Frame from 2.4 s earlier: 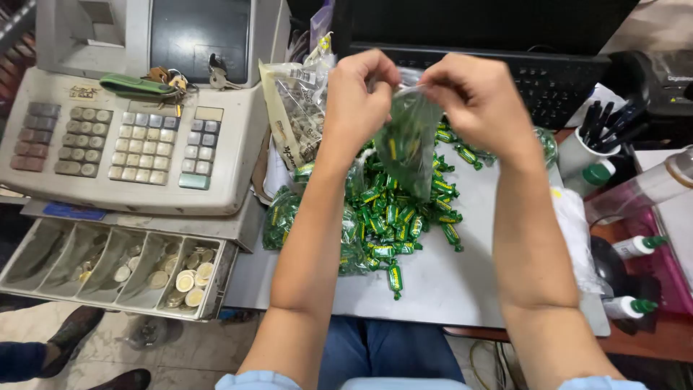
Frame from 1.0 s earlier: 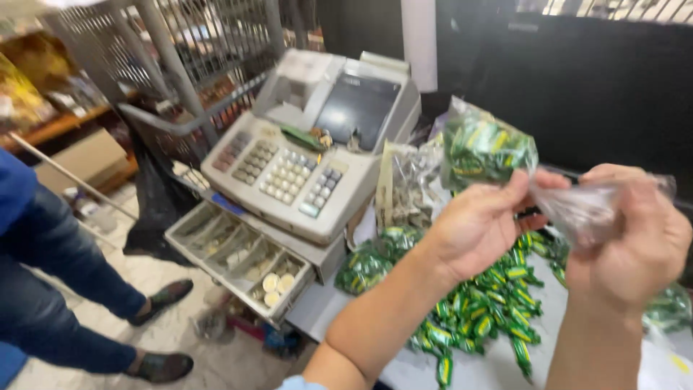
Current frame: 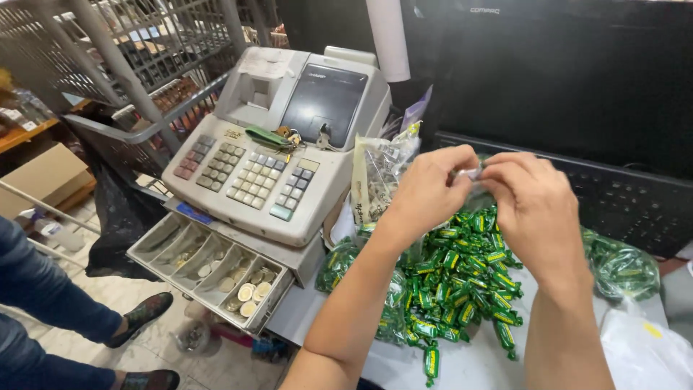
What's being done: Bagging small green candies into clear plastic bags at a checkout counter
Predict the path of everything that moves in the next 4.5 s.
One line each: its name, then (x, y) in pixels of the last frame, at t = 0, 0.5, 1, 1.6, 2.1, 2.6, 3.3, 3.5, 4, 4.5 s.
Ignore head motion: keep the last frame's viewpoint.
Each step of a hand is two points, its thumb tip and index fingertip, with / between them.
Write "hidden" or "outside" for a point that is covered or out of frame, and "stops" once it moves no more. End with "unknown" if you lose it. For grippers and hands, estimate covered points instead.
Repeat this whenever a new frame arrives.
filled clear bag of green candies: (468, 200) (481, 212) (472, 213) (486, 212) (476, 213) (485, 231) (474, 236) (447, 202) (460, 198) (457, 197)
left hand: (461, 178)/(467, 178) (485, 171)/(500, 165) (474, 162)/(488, 157) (497, 169)/(487, 172) (500, 164)/(506, 165) (521, 183)/(507, 176) (503, 174)/(513, 181) (448, 141)/(455, 150) (455, 155)/(468, 154) (453, 152)/(466, 152)
right hand: (495, 181)/(484, 180) (496, 167)/(500, 149) (480, 177)/(507, 156) (503, 171)/(535, 169) (493, 165)/(500, 165) (524, 174)/(524, 181) (524, 202)/(544, 157) (417, 254)/(448, 149) (462, 220)/(456, 169) (463, 220)/(450, 156)

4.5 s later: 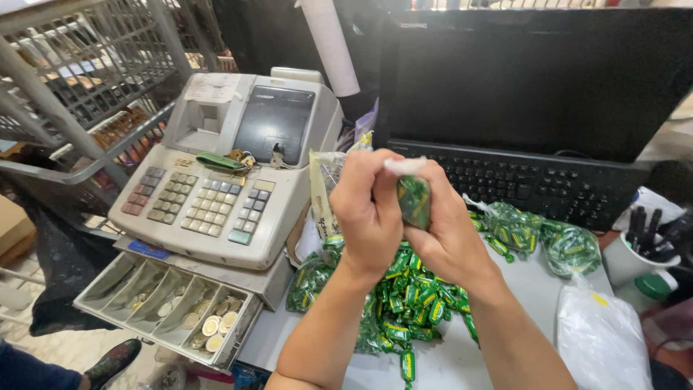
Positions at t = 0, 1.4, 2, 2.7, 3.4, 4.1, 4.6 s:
filled clear bag of green candies: (413, 200) (565, 218) stops
clear plastic bag: hidden hidden hidden outside (606, 377) outside outside
left hand: (386, 161)/(401, 159) (440, 287)/(438, 258) (455, 387)/(444, 331) outside outside outside outside
right hand: (414, 222)/(391, 163) (487, 234)/(486, 239) (662, 332)/(669, 335) outside outside outside outside

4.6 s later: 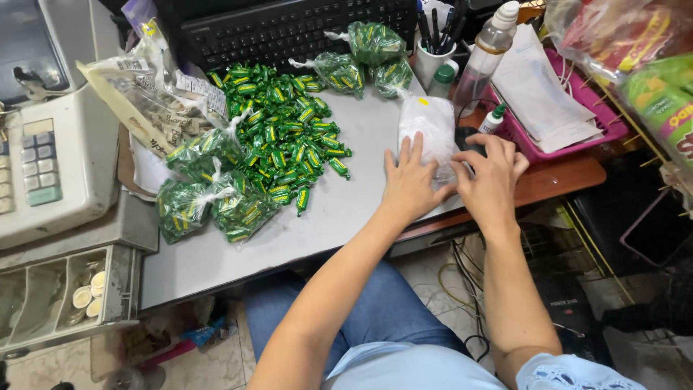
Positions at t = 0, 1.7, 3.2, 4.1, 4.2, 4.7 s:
clear plastic bag: (433, 146) (555, 190) (305, 86) (309, 94) (312, 89) (295, 107)
left hand: (456, 187)/(436, 165) (429, 189)/(425, 163) (249, 102)/(241, 98) (261, 101)/(238, 86) (270, 104)/(245, 85) (285, 110)/(270, 103)
right hand: (450, 166)/(452, 160) (528, 193)/(538, 190) (353, 76)/(354, 73) (354, 65)/(363, 45) (353, 54)/(366, 38) (302, 117)/(308, 103)

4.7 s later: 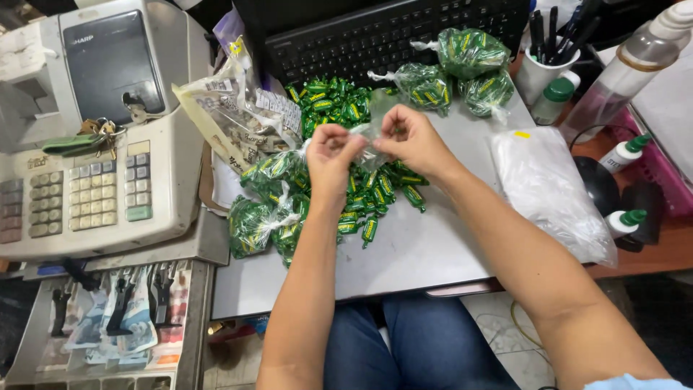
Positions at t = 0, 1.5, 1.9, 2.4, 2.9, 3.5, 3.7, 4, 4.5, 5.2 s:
clear plastic bag: (370, 135) (338, 117) (356, 139) (372, 164) (378, 162) (370, 157) (375, 170) (372, 168) (375, 169) (369, 155)
handful of green candies: hidden (419, 98) (380, 132) (386, 156) hidden hidden hidden hidden hidden hidden
handful of green candies: hidden hidden hidden hidden hidden (416, 101) (375, 122) (372, 130) (373, 131) hidden
left hand: (360, 139)/(344, 131) (356, 145)/(350, 118) (359, 148)/(351, 119) (371, 162)/(376, 130) (371, 157)/(359, 116) (367, 150)/(350, 114) (377, 155)/(361, 114) (368, 150)/(352, 113) (374, 154)/(363, 115) (362, 149)/(343, 110)
right hand: (377, 144)/(385, 130) (410, 103)/(419, 86) (377, 135)/(378, 124) (384, 161)/(373, 152) (398, 168)/(394, 139) (407, 118)/(410, 97) (384, 139)/(384, 122) (382, 138)/(378, 125) (372, 136)/(386, 116) (420, 195)/(419, 180)

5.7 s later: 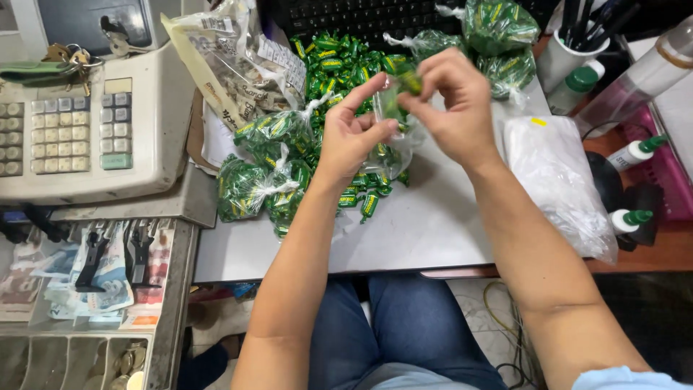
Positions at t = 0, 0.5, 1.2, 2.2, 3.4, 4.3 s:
clear plastic bag: (392, 135) (362, 122) (355, 120) (359, 123) (363, 139) (363, 122)
handful of green candies: hidden hidden (401, 62) (354, 25) hidden hidden
left hand: (394, 124)/(379, 73) (349, 102)/(340, 69) (338, 100)/(322, 65) (352, 104)/(333, 67) (352, 109)/(339, 67) (359, 110)/(340, 62)
right hand: (401, 91)/(429, 97) (421, 85)/(415, 66) (403, 81)/(405, 67) (345, 39)/(342, 34) (367, 109)/(359, 112) (459, 166)/(454, 152)

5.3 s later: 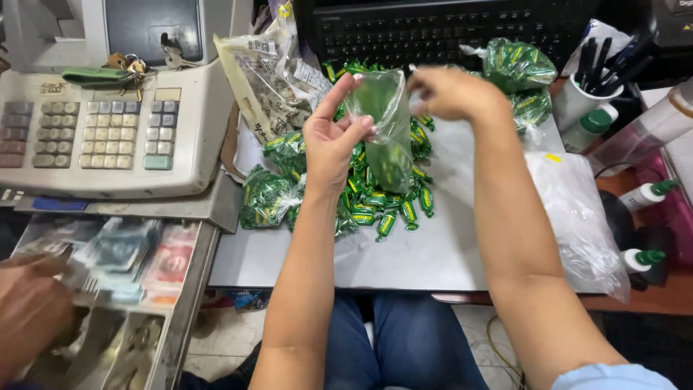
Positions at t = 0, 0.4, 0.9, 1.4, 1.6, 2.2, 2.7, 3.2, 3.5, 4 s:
clear plastic bag: (384, 130) (388, 129) (388, 133) (386, 139) (385, 139) (392, 145) (383, 133) (385, 136) stops
handful of green candies: hidden (422, 129) (427, 52) (384, 65) (380, 71) (386, 107) hidden hidden hidden hidden
handful of green candies: hidden hidden hidden hidden hidden hidden hidden (420, 104) (423, 111) (384, 88)
left hand: (373, 121)/(349, 76) (376, 121)/(351, 77) (378, 124)/(353, 77) (379, 124)/(354, 80) (377, 123)/(349, 79) (382, 129)/(367, 88) (360, 118)/(341, 81) (363, 119)/(341, 80) (364, 119)/(342, 82) (370, 121)/(348, 78)
right hand: (414, 117)/(410, 91) (421, 146)/(419, 128) (419, 74)/(432, 61) (375, 79)/(386, 79) (375, 92)/(383, 97) (395, 117)/(398, 121) (404, 117)/(397, 88) (429, 111)/(425, 105) (444, 113)/(446, 119) (381, 90)/(389, 78)

